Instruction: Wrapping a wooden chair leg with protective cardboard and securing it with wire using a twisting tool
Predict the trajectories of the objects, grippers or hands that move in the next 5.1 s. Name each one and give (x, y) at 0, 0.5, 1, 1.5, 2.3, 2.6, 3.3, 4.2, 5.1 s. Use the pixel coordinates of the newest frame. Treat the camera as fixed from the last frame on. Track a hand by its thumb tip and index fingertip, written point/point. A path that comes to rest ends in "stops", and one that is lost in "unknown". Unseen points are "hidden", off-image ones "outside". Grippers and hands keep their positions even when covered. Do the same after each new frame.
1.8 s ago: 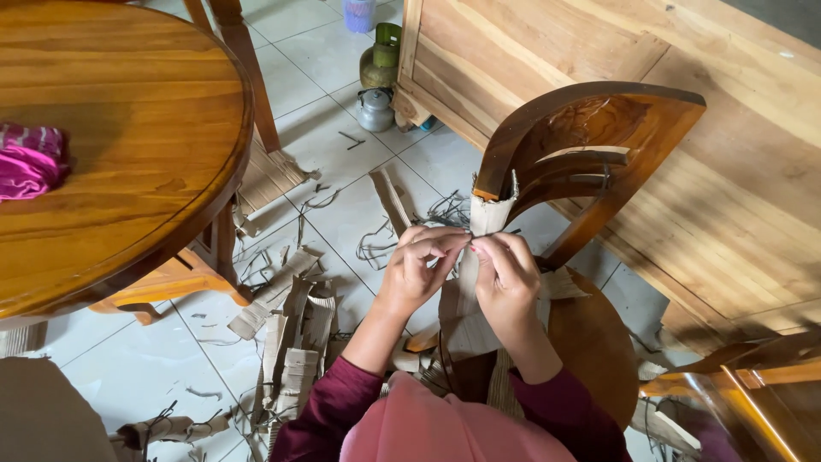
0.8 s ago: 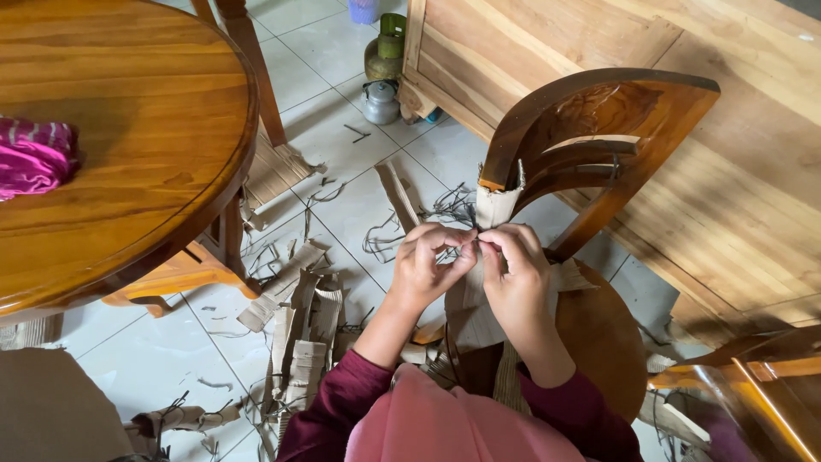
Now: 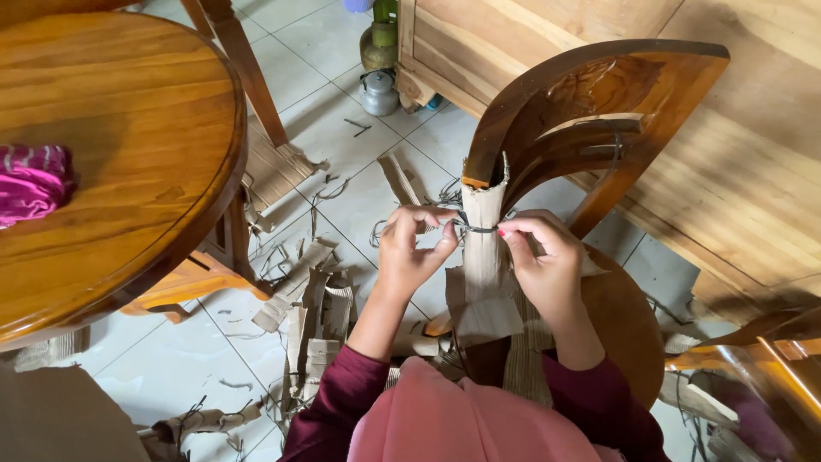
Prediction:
dark twine tie: hidden (540, 274) (540, 274) (540, 274) (553, 289) (572, 269) (528, 228) (486, 237) (447, 276)
corrugated cardboard wrap: (484, 257) (484, 257) (472, 248) (472, 241) (476, 237) stops
left hand: (451, 223)/(436, 229) (456, 302)/(436, 281) (464, 327)/(460, 319) (448, 292)/(439, 283) (496, 358)/(503, 346) (486, 340)/(492, 329) (420, 268)/(416, 256) (424, 238)/(431, 241) (423, 266)/(429, 275)
right hand: (504, 225)/(501, 227) (527, 313)/(539, 291) (492, 329)/(491, 317) (493, 289)/(501, 282) (550, 305)/(556, 310) (561, 286)/(560, 283) (522, 242)/(520, 231) (513, 246)/(511, 241) (459, 259)/(488, 263)

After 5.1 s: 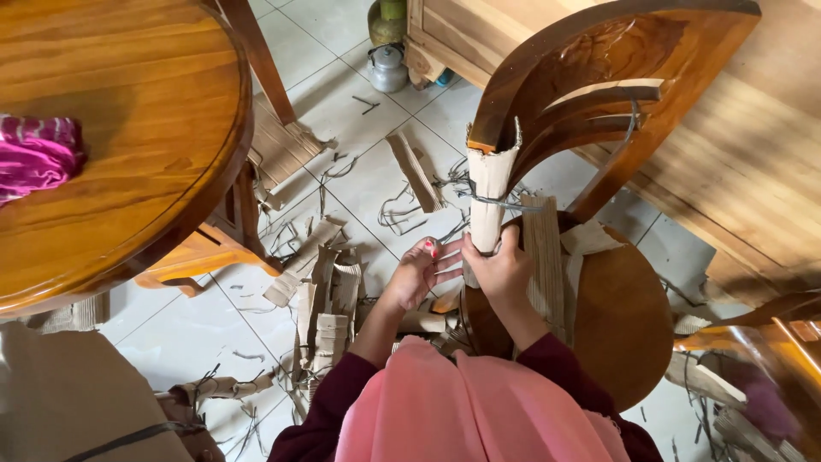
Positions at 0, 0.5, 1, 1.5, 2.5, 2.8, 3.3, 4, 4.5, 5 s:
dark twine tie: (455, 252) (484, 250) (491, 250) (480, 251) (478, 246) (475, 252) (470, 248) (467, 247) (466, 243) (467, 239)
left hand: (431, 243)/(438, 252) (478, 264)/(477, 270) (490, 257)/(498, 252) (484, 250)/(487, 246) (475, 261)/(468, 234) (472, 261)/(478, 256) (472, 253)/(480, 254) (445, 241)/(453, 244) (453, 224)/(457, 234) (453, 233)/(454, 234)
right hand: (469, 236)/(498, 240) (480, 246)/(502, 238) (497, 267)/(498, 269) (487, 273)/(502, 250) (488, 251)/(487, 253) (484, 252)/(481, 255) (480, 253)/(477, 256) (491, 251)/(492, 250) (474, 258)/(474, 269) (478, 258)/(483, 268)

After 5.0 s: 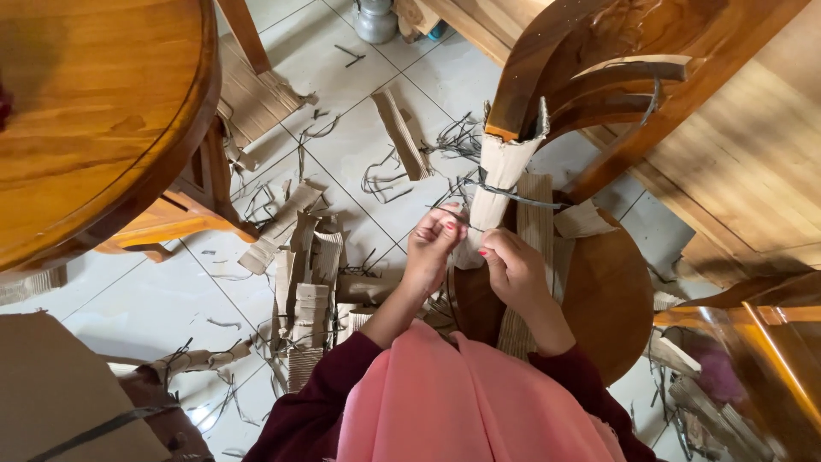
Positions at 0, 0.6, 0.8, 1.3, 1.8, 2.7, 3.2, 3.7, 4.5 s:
dark twine tie: (468, 225) (476, 228) (475, 230) (477, 230) (478, 230) (479, 237) (482, 234) (479, 233) (470, 235)
left hand: (451, 215)/(451, 216) (473, 225)/(467, 217) (474, 231)/(471, 235) (485, 245)/(487, 242) (476, 228)/(479, 228) (469, 255)/(465, 250) (473, 246)/(455, 226) (476, 242)/(460, 231) (463, 274)/(455, 267)
right hand: (480, 246)/(483, 256) (480, 242)/(484, 256) (480, 248)/(481, 260) (480, 235)/(478, 240) (484, 238)/(484, 238) (481, 248)/(479, 239) (485, 243)/(481, 237) (482, 244)/(479, 237) (493, 299)/(520, 273)

